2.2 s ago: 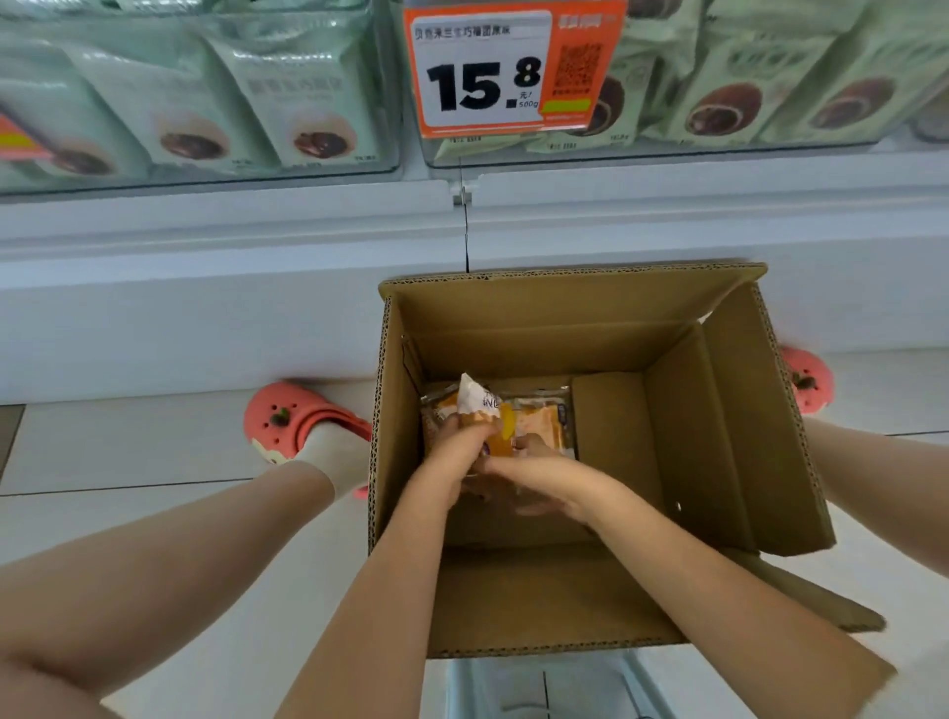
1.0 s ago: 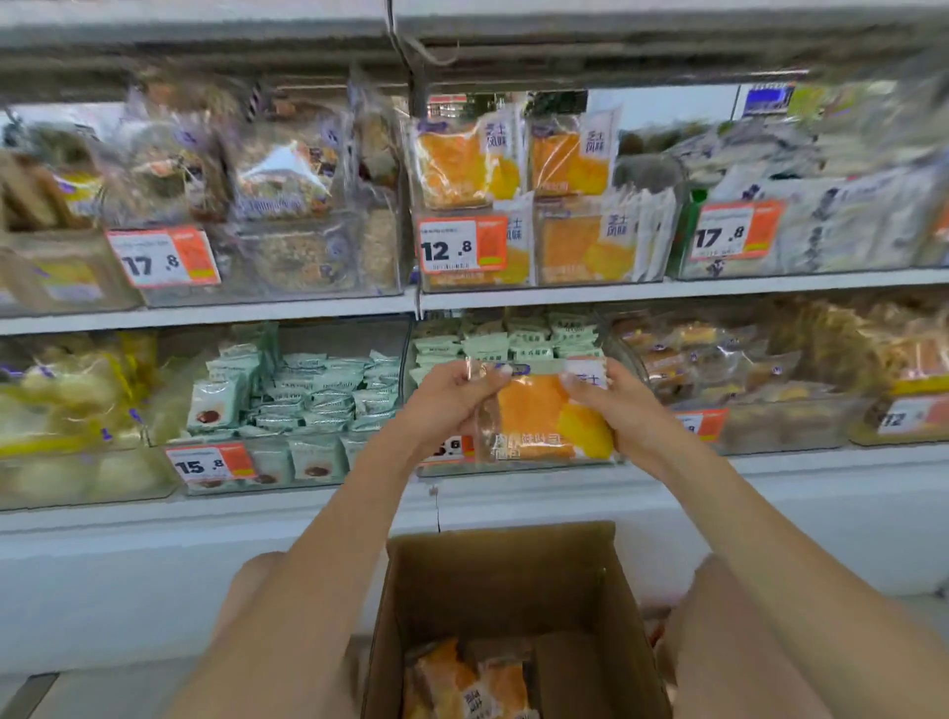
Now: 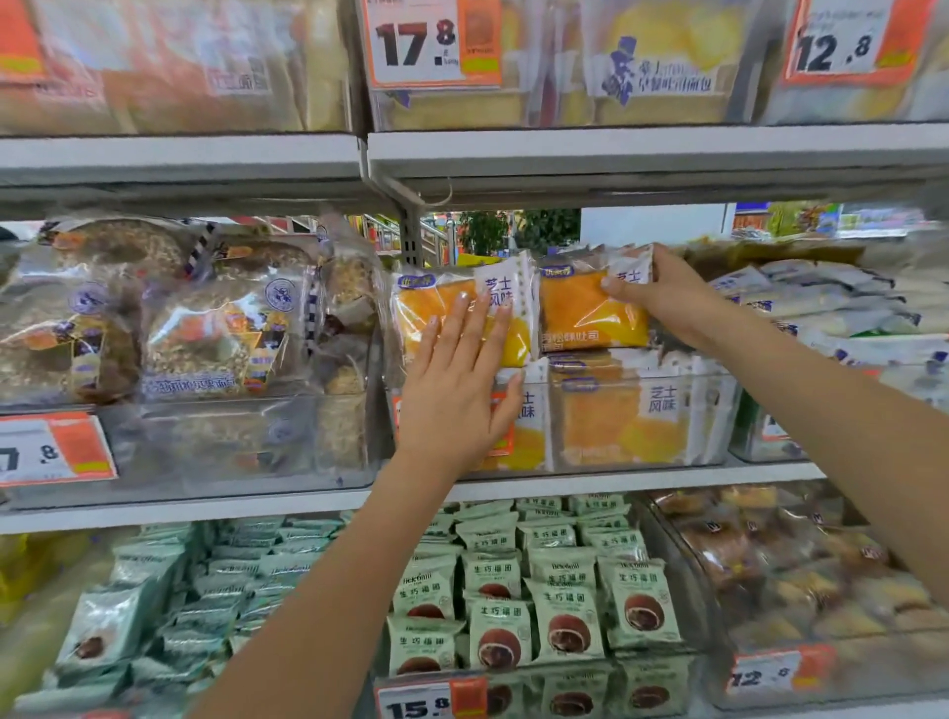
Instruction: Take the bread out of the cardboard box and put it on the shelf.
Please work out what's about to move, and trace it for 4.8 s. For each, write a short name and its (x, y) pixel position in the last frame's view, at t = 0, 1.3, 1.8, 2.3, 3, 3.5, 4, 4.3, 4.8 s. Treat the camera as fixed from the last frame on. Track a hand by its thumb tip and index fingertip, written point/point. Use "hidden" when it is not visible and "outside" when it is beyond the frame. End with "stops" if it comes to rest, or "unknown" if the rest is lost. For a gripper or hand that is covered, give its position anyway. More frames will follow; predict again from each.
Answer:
orange packaged cheese toast: outside outside outside outside outside outside outside outside (686, 307)
left hand: (515, 366)/(497, 309) outside outside outside outside outside outside outside (532, 354)/(520, 323)
right hand: (597, 283)/(621, 260) outside outside outside outside outside outside outside (736, 277)/(740, 266)

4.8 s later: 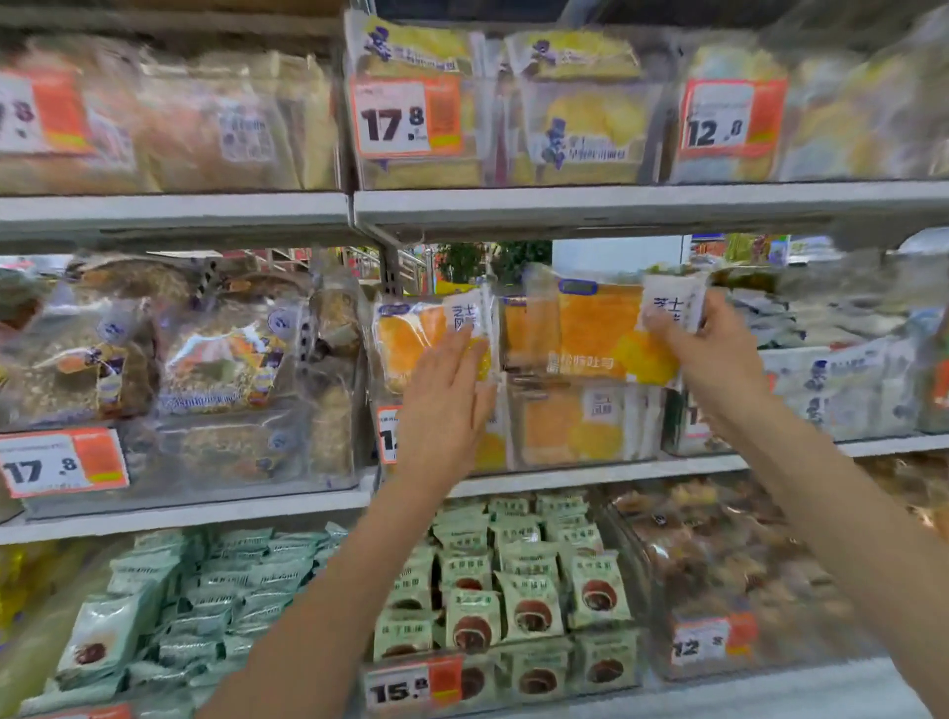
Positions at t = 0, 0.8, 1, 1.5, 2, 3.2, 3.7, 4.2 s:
orange packaged cheese toast: (611, 328) (554, 324) (556, 324) (560, 336) hidden hidden hidden hidden
left hand: (490, 367)/(481, 343) (482, 374)/(476, 339) (481, 375)/(479, 335) (516, 604)/(526, 557) outside outside outside outside
right hand: (644, 304)/(649, 295) (575, 310)/(610, 299) (607, 306)/(652, 274) (582, 555)/(575, 504) outside outside outside outside

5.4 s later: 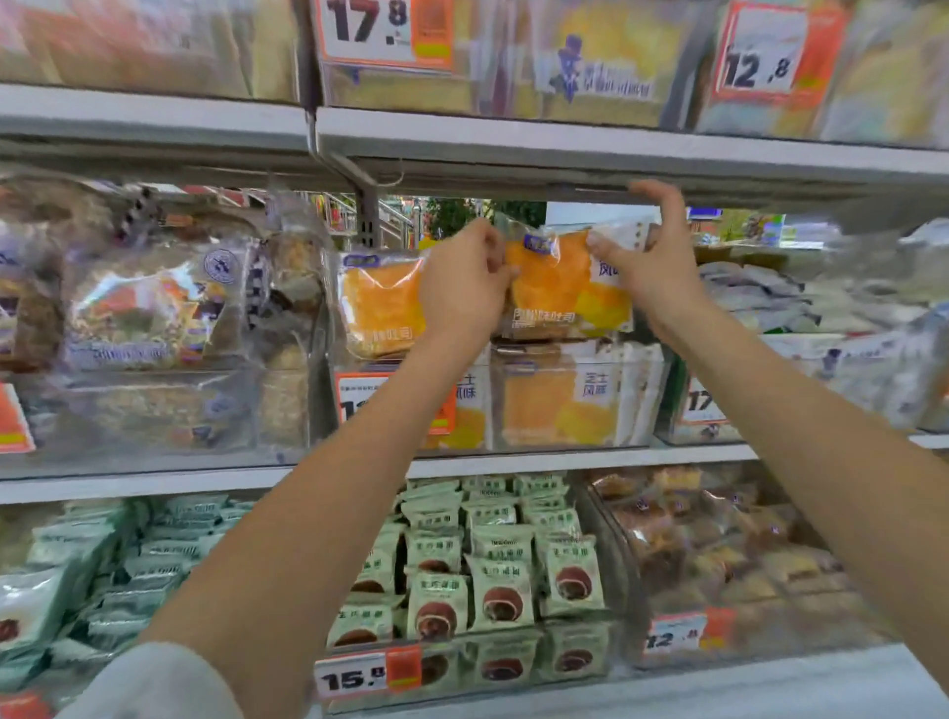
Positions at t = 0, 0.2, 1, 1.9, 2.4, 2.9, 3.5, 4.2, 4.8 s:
orange packaged cheese toast: (571, 277) (554, 299) (546, 304) (549, 300) (554, 306) stops
orange packaged cheese toast: hidden hidden hidden hidden hidden outside outside outside (541, 477)
left hand: (516, 264)/(499, 252) (497, 295)/(485, 238) (505, 346)/(489, 291) (505, 347)/(492, 291) (500, 571)/(512, 545) outside outside outside (526, 457)/(499, 426)
right hand: (583, 238)/(624, 184) (566, 275)/(608, 227) (528, 356)/(506, 243) (505, 344)/(547, 224) (508, 572)/(514, 524) outside outside outside (541, 476)/(591, 416)

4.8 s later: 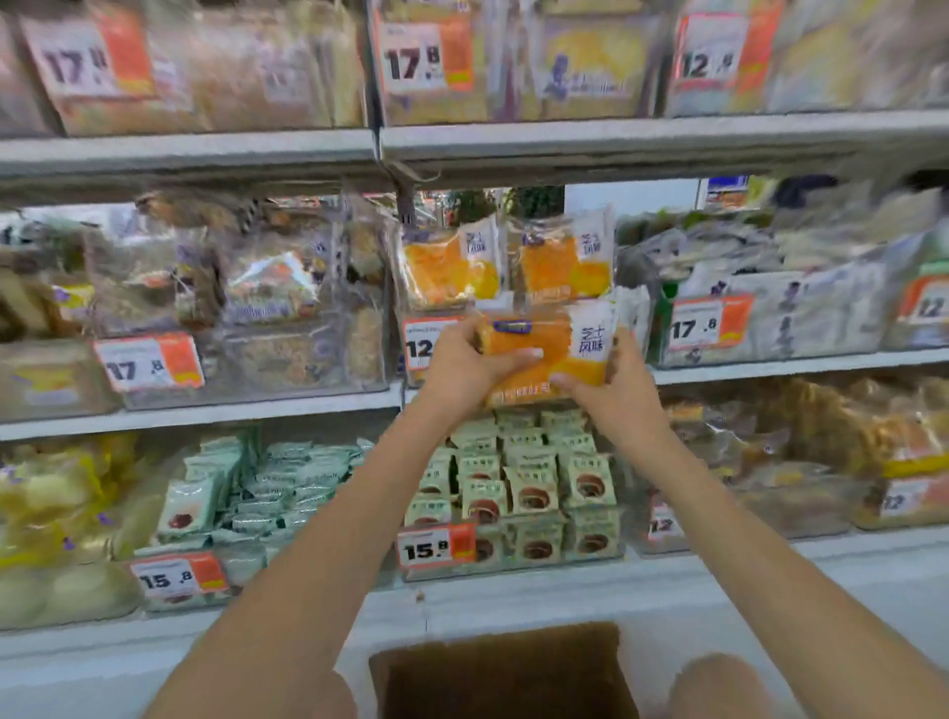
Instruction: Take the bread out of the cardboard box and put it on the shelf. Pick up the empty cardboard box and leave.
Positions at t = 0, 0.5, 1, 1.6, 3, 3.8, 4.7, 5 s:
orange packaged cheese toast: (546, 351) (564, 253) (565, 257) (560, 256) (560, 255) (564, 254) (562, 254) (561, 264)
left hand: (539, 355)/(520, 336) (548, 262)/(515, 191) (551, 277)/(514, 230) (538, 291)/(506, 258) (551, 274)/(538, 235) (525, 273)/(494, 236) (499, 299)/(488, 258) (515, 445)/(520, 418)
right hand: (551, 370)/(586, 331) (580, 268)/(602, 244) (603, 257)/(640, 211) (594, 281)/(612, 233) (557, 254)/(564, 215) (537, 263)/(544, 218) (522, 309)/(531, 263) (523, 470)/(523, 426)

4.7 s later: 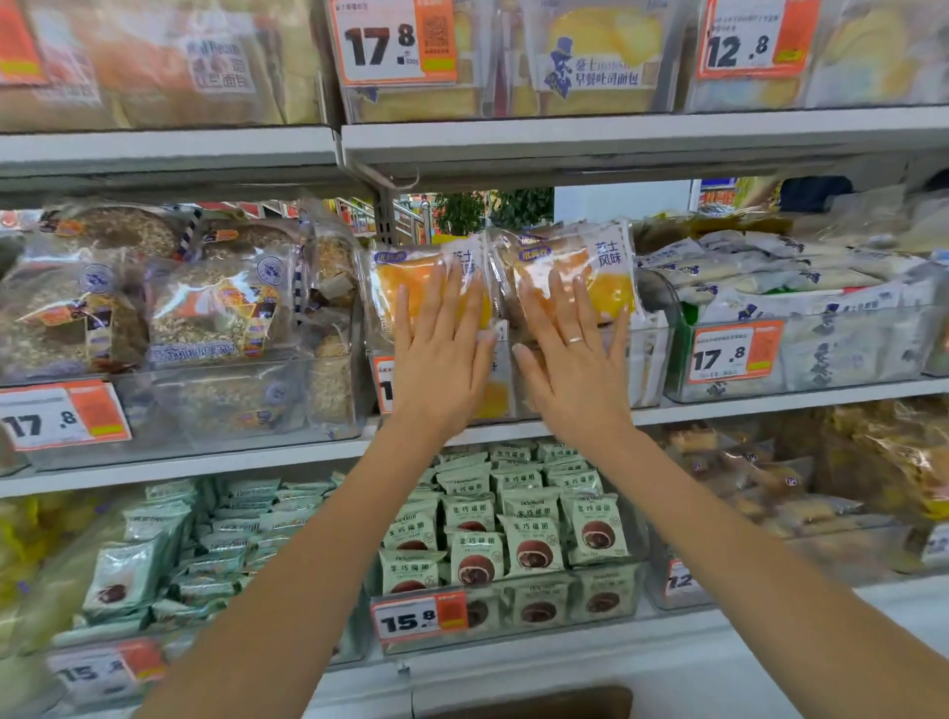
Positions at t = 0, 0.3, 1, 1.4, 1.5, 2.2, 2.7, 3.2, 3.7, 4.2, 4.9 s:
open brown cardboard box: (549, 707) (549, 707) outside outside outside outside outside outside hidden hidden hidden
left hand: (492, 331)/(478, 280) (514, 511)/(519, 474) outside outside outside outside outside outside outside unknown
right hand: (520, 343)/(529, 286) (524, 539)/(522, 483) outside outside outside outside outside unknown

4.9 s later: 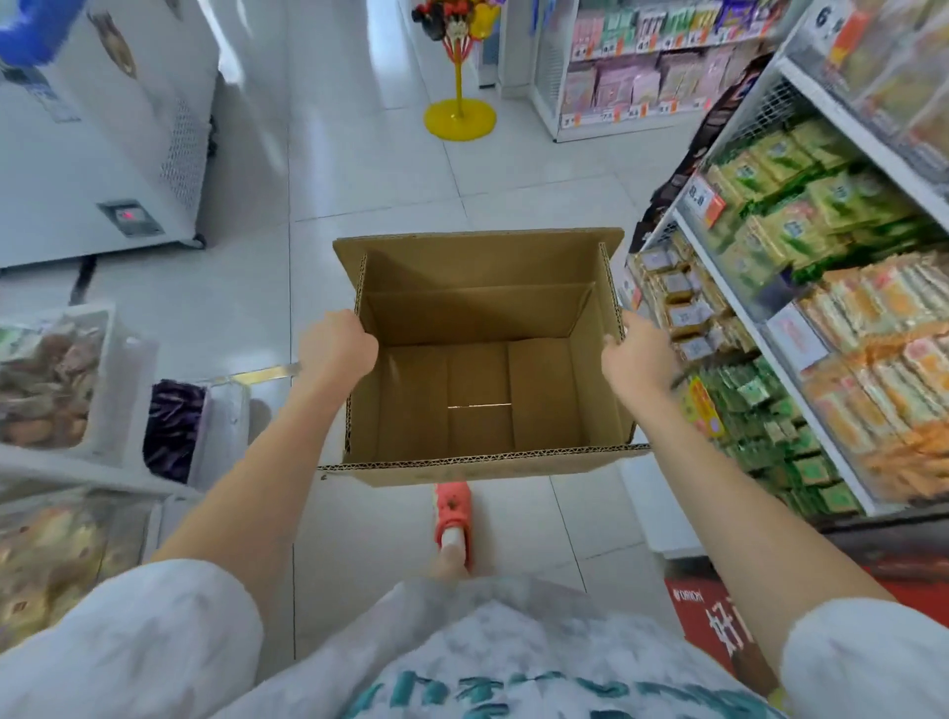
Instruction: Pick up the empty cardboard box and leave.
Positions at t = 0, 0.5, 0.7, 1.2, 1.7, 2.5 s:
open brown cardboard box: (483, 356) (488, 148) (507, 98) (580, 58) (653, 115) (650, 204)
left hand: (345, 344)/(353, 351) (394, 119)/(399, 121) (425, 70)/(430, 71) (532, 20)/(530, 27) (634, 78)/(627, 86) (640, 173)/(638, 174)
right hand: (617, 334)/(625, 308) (580, 152)/(591, 140) (592, 105)/(596, 98) (642, 76)/(654, 73) (689, 139)/(704, 139) (660, 227)/(668, 237)

